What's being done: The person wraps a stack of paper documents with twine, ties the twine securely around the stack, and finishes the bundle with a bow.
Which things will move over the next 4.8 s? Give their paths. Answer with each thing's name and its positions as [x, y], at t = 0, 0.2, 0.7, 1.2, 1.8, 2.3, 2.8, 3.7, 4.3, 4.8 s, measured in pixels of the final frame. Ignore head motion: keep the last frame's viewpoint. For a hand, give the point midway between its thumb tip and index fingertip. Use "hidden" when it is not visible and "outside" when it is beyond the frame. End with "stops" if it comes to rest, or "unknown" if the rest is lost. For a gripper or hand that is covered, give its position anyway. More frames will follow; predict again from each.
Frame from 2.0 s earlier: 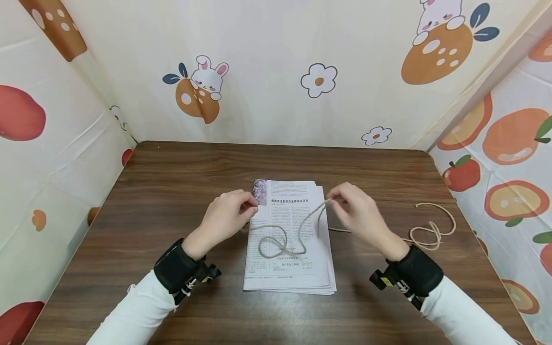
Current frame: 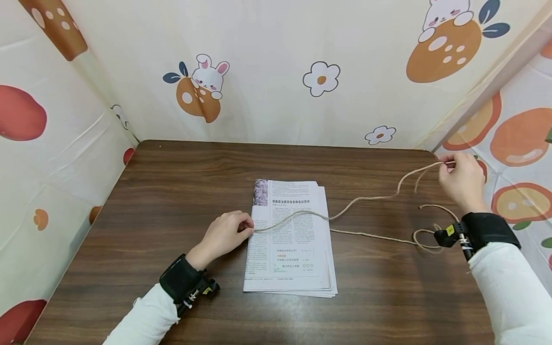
right hand: [447, 163] [445, 171] [423, 194] [426, 193] [457, 217] unknown

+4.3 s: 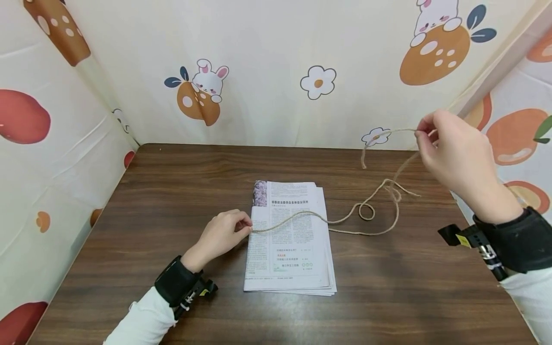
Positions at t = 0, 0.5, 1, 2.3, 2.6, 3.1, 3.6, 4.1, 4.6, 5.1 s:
beige twine: [330, 223] [329, 223] [324, 221] [299, 210] [300, 210] [300, 212] [298, 212] [299, 212] [296, 213] [294, 213]
left hand: [250, 230] [251, 228] [250, 180] [197, 178] [199, 197] [215, 190] [260, 206] [254, 208] [218, 218] [201, 230]
right hand: [425, 130] [396, 90] [317, 107] [334, 183] [353, 195] [367, 207] [367, 210] [367, 201] [345, 197] [328, 198]

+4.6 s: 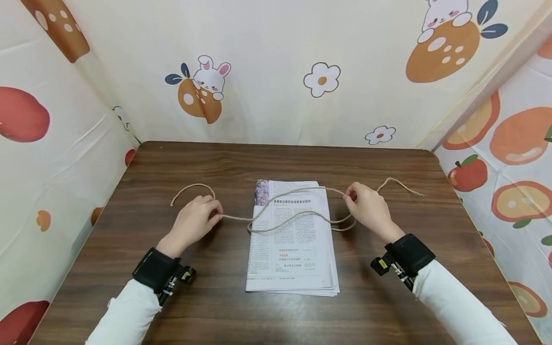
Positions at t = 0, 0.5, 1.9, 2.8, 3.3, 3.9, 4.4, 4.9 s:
beige twine: [298, 213] [296, 213] [296, 215] [298, 195] [296, 194] [294, 198] [297, 205] [300, 211]
left hand: [220, 218] [202, 230] [278, 227] [270, 200] [262, 191] [256, 191] [254, 194] [250, 196]
right hand: [349, 197] [332, 198] [305, 226] [286, 220] [265, 208] [263, 211] [281, 230] [313, 246]

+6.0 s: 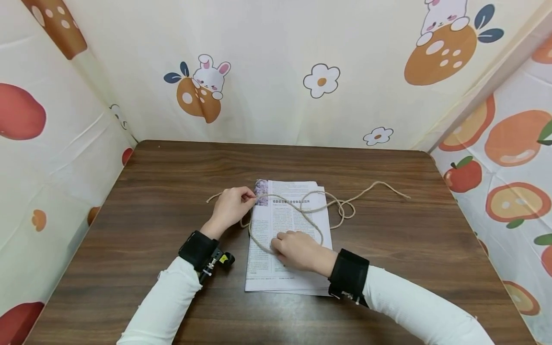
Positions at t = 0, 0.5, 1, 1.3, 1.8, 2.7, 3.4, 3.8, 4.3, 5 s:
left hand: [254, 200] [251, 201] [250, 201] [250, 201] [247, 200] [258, 201] [306, 231] [299, 228] [286, 238] [241, 243]
right hand: [279, 256] [312, 264] [339, 261] [352, 262] [372, 256] [367, 244] [355, 210] [350, 205] [354, 212] [364, 210]

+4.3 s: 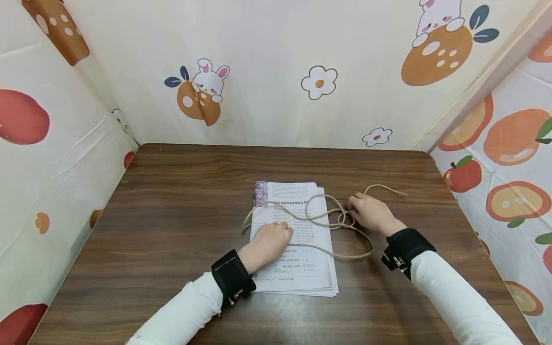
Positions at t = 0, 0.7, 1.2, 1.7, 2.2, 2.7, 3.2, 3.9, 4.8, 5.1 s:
beige twine: [307, 218] [307, 219] [306, 218] [304, 218] [303, 217] [302, 217] [300, 217] [293, 212] stops
left hand: [286, 239] [240, 244] [199, 242] [171, 235] [219, 239] [268, 256] [257, 253] [204, 245] [237, 241] [244, 239]
right hand: [354, 212] [363, 210] [367, 212] [379, 212] [361, 210] [350, 212] [354, 214] [370, 213] [343, 218] [340, 220]

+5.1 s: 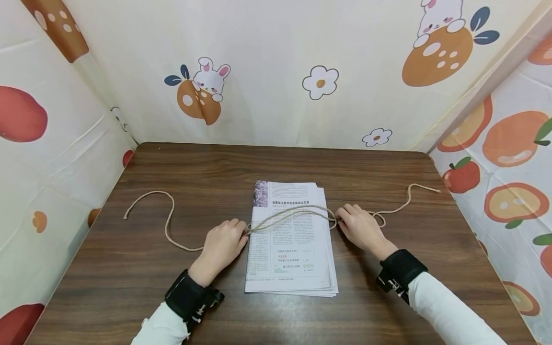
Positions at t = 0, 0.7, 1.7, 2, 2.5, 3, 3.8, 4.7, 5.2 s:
beige twine: [292, 211] [291, 221] [290, 216] [291, 215] [290, 218] [291, 225] [291, 224] [292, 232] [292, 233]
left hand: [244, 239] [217, 241] [245, 236] [251, 233] [248, 235] [238, 238] [245, 255] [272, 286] [270, 285]
right hand: [340, 220] [353, 216] [334, 219] [330, 218] [333, 219] [339, 214] [328, 194] [304, 191] [307, 196]

